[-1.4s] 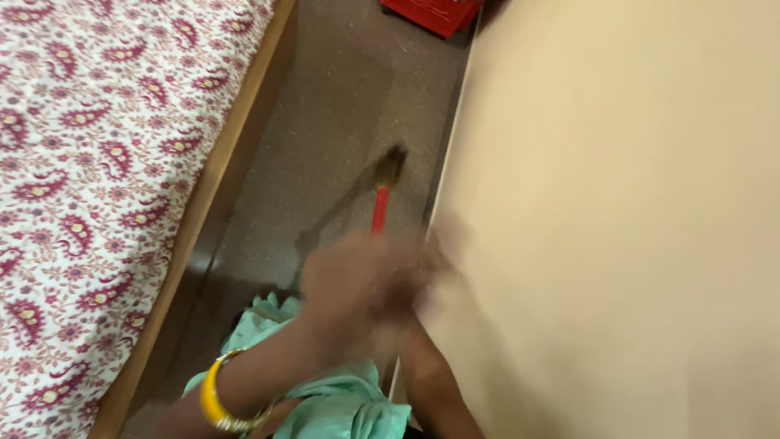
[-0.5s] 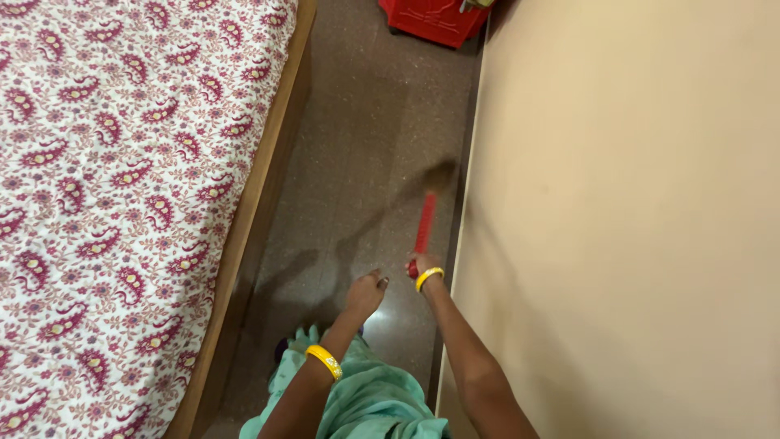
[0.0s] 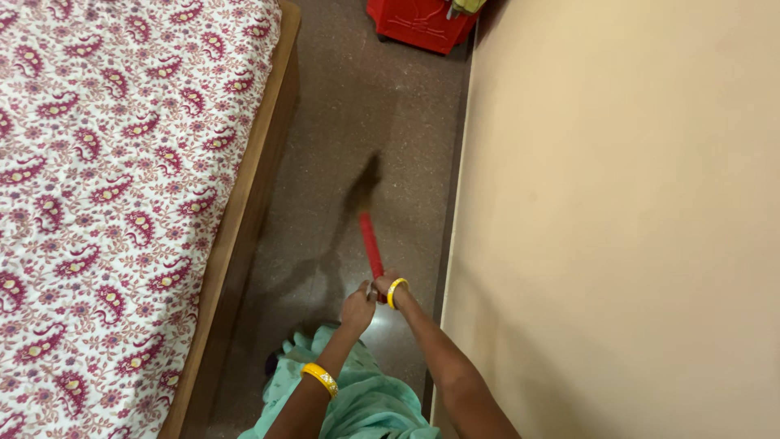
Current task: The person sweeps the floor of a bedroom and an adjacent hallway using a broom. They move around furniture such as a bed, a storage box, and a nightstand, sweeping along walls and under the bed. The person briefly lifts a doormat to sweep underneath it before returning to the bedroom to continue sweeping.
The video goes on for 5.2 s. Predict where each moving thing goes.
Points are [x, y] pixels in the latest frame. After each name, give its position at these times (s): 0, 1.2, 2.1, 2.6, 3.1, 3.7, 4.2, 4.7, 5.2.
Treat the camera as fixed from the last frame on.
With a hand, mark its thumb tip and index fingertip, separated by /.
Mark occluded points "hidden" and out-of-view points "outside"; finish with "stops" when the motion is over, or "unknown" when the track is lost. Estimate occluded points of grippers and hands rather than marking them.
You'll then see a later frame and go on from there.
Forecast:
grass broom with red handle: [366, 219] [357, 179] [398, 138] [461, 136] [471, 112] [497, 53] [487, 76] [427, 104] [364, 145]
left hand: [375, 291]/[366, 280] [367, 233]/[369, 240] [406, 182]/[404, 189] [442, 177]/[443, 178] [449, 170]/[446, 175] [462, 135]/[455, 144] [475, 143]/[471, 153] [444, 165]/[437, 169] [398, 197]/[395, 200]
right hand: [371, 283]/[372, 285] [369, 245]/[370, 247] [404, 195]/[404, 203] [454, 185]/[460, 187] [466, 183]/[469, 183] [494, 109]/[496, 109] [491, 126]/[492, 127] [447, 158]/[446, 158] [411, 197]/[412, 199]

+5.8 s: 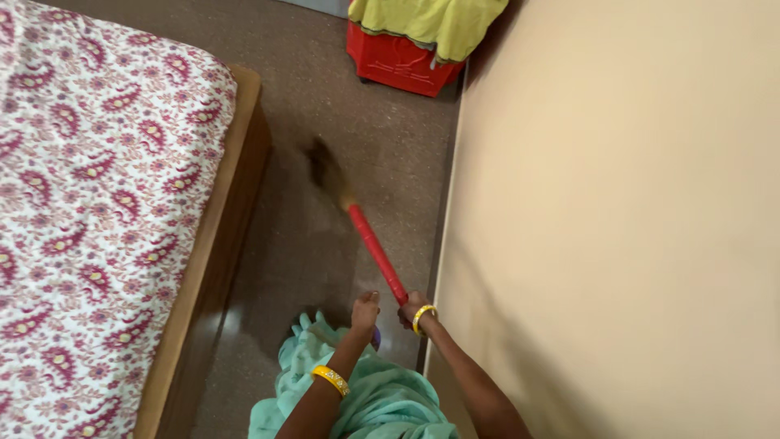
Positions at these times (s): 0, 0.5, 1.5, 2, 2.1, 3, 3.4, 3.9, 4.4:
grass broom with red handle: [355, 211] [425, 239] [354, 294] [347, 251] [387, 234] [372, 175] [424, 144] [320, 128] [363, 91]
left hand: [379, 288]/[380, 288] [405, 308]/[404, 305] [338, 345]/[341, 348] [332, 334]/[331, 329] [340, 323]/[340, 319] [399, 253]/[401, 264] [390, 215]/[391, 225] [347, 177]/[359, 191] [362, 147]/[364, 152]
right hand: [399, 311]/[399, 309] [422, 316]/[425, 318] [353, 379]/[356, 378] [377, 353]/[375, 347] [396, 333]/[396, 330] [421, 262]/[418, 253] [424, 206]/[423, 208] [377, 202]/[376, 200] [384, 145]/[385, 140]

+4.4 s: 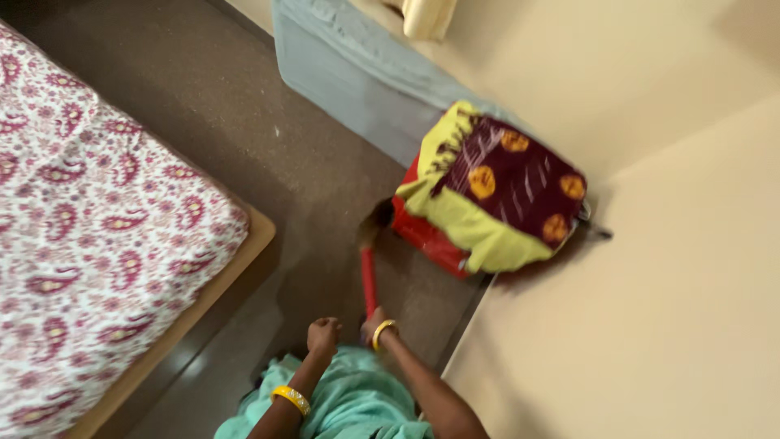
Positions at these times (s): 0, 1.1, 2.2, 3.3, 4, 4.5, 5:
grass broom with red handle: [367, 254] [336, 209] [363, 227] [396, 186] [359, 144] [330, 140] [353, 164]
left hand: [337, 316]/[340, 318] [369, 295]/[371, 291] [394, 298]/[396, 296] [400, 249]/[393, 248] [382, 218]/[380, 220] [398, 185]/[396, 186] [395, 197]/[391, 198]
right hand: [362, 320]/[367, 312] [384, 264]/[383, 257] [430, 284]/[428, 275] [424, 246]/[426, 241] [420, 199]/[419, 197] [400, 165]/[395, 164] [428, 187]/[424, 184]

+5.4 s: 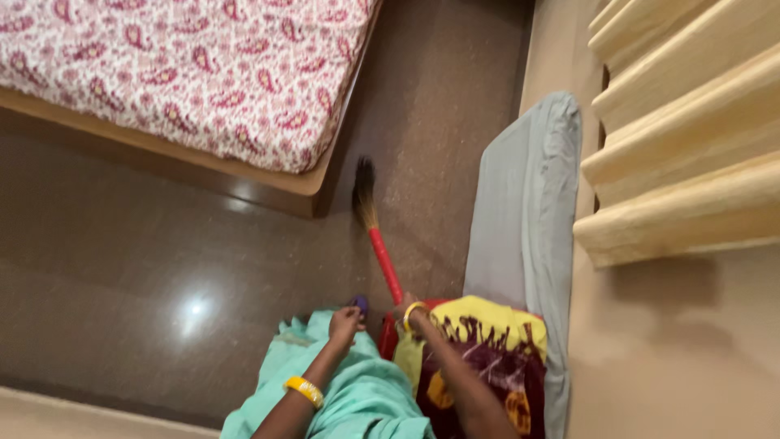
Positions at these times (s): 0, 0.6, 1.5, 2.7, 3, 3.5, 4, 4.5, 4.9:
grass broom with red handle: [374, 233] [301, 287] [135, 244] [250, 246] [279, 241] [336, 240] [340, 241] [312, 243] [256, 245]
left hand: [361, 309]/[363, 308] [317, 315]/[319, 312] [199, 230]/[204, 234] [167, 208]/[172, 209] [66, 181]/[71, 194] outside outside [135, 215]/[77, 227] [299, 261]/[308, 260]
right hand: [393, 311]/[403, 303] [372, 324]/[375, 320] [372, 298]/[350, 273] [236, 260]/[246, 238] [284, 256]/[284, 230] [340, 250]/[342, 230] [339, 257]/[348, 249] [303, 253]/[314, 245] [237, 248]/[253, 236]

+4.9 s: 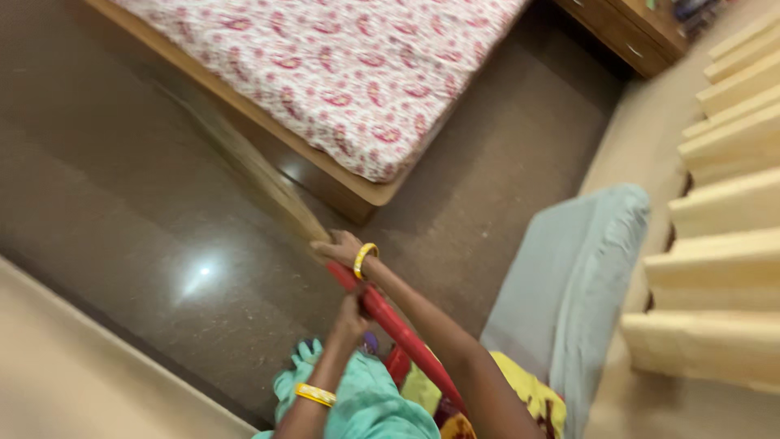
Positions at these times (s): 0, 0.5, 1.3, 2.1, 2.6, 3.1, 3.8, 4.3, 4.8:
grass broom with red handle: [329, 250] [353, 238] [447, 301] [448, 312] [458, 258] [518, 199] [498, 171] [501, 159] [560, 169]
left hand: [361, 277]/[370, 279] [381, 256]/[381, 258] [404, 326]/[404, 318] [382, 283]/[383, 274] [392, 270]/[395, 269] [464, 230]/[464, 231] [475, 224]/[471, 224] [470, 201]/[467, 203] [505, 190]/[501, 194]
right hand: [316, 249]/[328, 240] [448, 360]/[454, 347] [413, 310]/[412, 314] [396, 292]/[391, 295] [410, 260]/[410, 262] [475, 252]/[477, 256] [478, 239]/[481, 240] [469, 212]/[474, 215] [523, 189]/[523, 191]

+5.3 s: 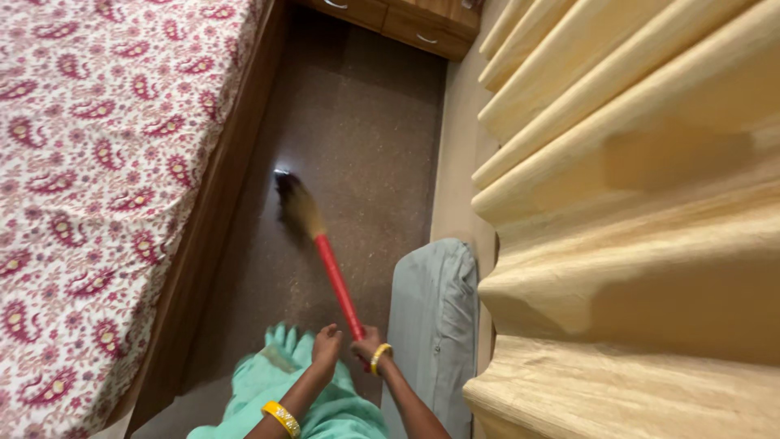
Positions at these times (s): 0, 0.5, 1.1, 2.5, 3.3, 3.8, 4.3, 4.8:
grass broom with red handle: [322, 240] [400, 250] [353, 206] [430, 124] [459, 81] [400, 40] [423, 64] [428, 50]
left hand: [343, 325]/[337, 317] [334, 322]/[334, 317] [339, 309]/[340, 306] [384, 163]/[385, 166] [404, 125]/[403, 127] [380, 110]/[383, 114] [380, 107]/[381, 114] [380, 130]/[379, 130]
right hand: [350, 343]/[352, 337] [368, 302]/[372, 302] [361, 302]/[364, 298] [405, 166]/[409, 171] [436, 119]/[438, 124] [403, 113]/[407, 108] [386, 108]/[393, 110] [389, 107]/[394, 104]

